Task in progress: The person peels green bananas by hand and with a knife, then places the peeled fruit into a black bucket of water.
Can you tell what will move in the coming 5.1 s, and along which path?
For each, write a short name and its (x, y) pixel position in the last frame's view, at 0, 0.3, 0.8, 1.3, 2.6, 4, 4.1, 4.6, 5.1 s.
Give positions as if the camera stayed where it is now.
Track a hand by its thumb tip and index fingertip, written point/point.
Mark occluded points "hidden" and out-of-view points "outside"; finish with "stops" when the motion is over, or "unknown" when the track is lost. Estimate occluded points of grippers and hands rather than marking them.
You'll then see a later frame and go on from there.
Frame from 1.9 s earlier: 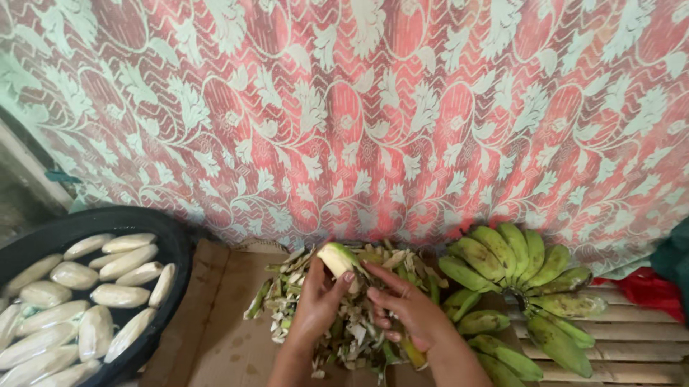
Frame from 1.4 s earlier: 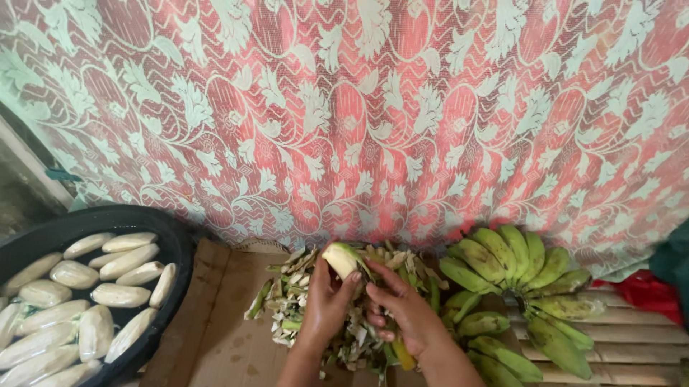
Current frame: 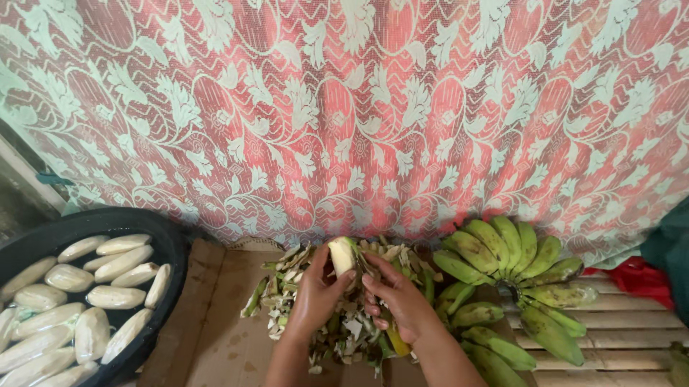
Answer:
partly peeled green banana: (343, 260) (344, 264) (342, 271) (319, 254) (334, 258) (347, 269) (348, 271) (351, 266) (331, 260)
yellow-handled knife: (383, 314) (390, 318) (395, 316) (381, 326) (379, 314) (388, 321) (389, 322) (405, 311) (399, 312)
left hand: (353, 273)/(344, 245) (352, 277)/(342, 242) (345, 287)/(341, 250) (314, 255)/(312, 242) (338, 264)/(324, 238) (355, 285)/(340, 252) (356, 285)/(344, 251) (358, 283)/(352, 255) (330, 265)/(324, 241)
right hand: (366, 280)/(364, 256) (369, 280)/(364, 256) (374, 288)/(362, 263) (357, 291)/(351, 262) (363, 280)/(357, 261) (365, 286)/(368, 255) (366, 287)/(366, 256) (390, 270)/(380, 256) (378, 269)/(397, 242)

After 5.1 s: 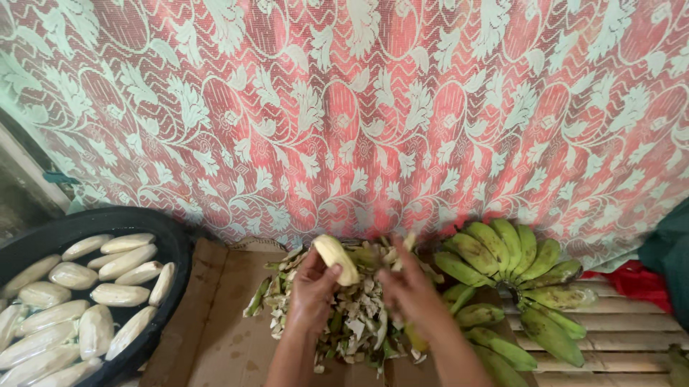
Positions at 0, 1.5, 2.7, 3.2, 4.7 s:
partly peeled green banana: (336, 259) (350, 262) (366, 277) (313, 252) (341, 257)
yellow-handled knife: (404, 312) (392, 322) (407, 308) (408, 306) (393, 319)
left hand: (335, 265)/(329, 241) (355, 277)/(343, 246) (362, 298)/(369, 263) (301, 255)/(302, 239) (338, 265)/(342, 242)
right hand: (384, 269)/(402, 242) (373, 280)/(367, 255) (384, 270)/(375, 257) (402, 259)/(405, 239) (370, 287)/(362, 263)

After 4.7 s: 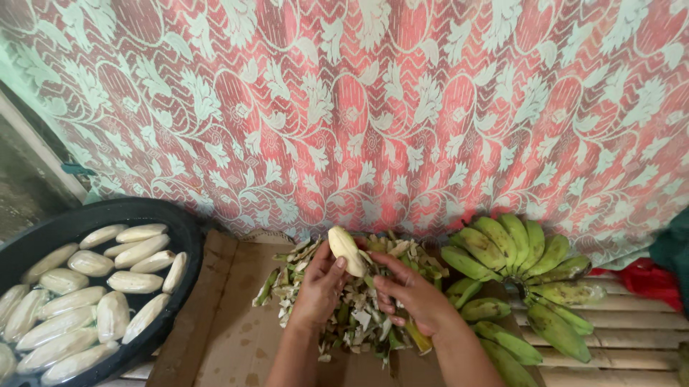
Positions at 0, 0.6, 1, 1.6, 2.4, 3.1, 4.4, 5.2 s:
partly peeled green banana: (347, 250) (351, 251) (346, 252) (341, 249) (352, 256) (352, 261) (354, 274) (345, 274)
left hand: (344, 258)/(348, 236) (357, 263)/(349, 241) (350, 261)/(344, 237) (338, 253)/(337, 234) (338, 251)/(348, 237) (342, 259)/(345, 238) (340, 260)/(355, 246) (338, 260)/(350, 254)
right hand: (375, 280)/(368, 257) (375, 273)/(371, 255) (376, 278)/(374, 253) (367, 283)/(359, 253) (370, 277)/(383, 236) (383, 272)/(376, 247) (377, 277)/(377, 242) (381, 266)/(369, 251)

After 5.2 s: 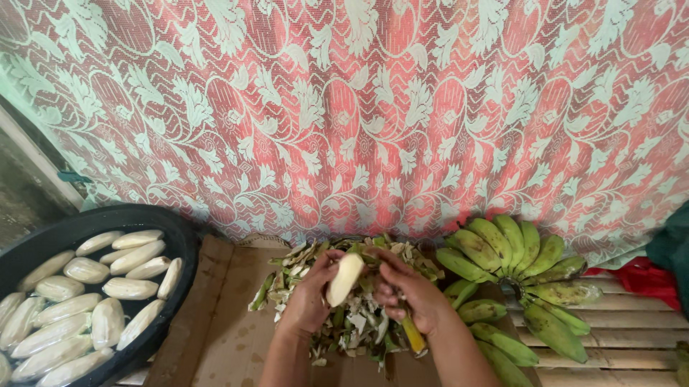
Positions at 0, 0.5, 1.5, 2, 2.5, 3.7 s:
yellow-handled knife: (401, 310) (380, 310) (400, 301) stops
left hand: (338, 264)/(350, 259) (327, 260)/(338, 247) (348, 271)/(360, 258) (351, 272)/(359, 257) (346, 269)/(359, 258) (343, 267)/(359, 257)
right hand: (380, 270)/(368, 255) (348, 315)/(359, 257) (378, 283)/(378, 254) (378, 283)/(376, 254) (377, 280)/(374, 249) (379, 275)/(383, 245)

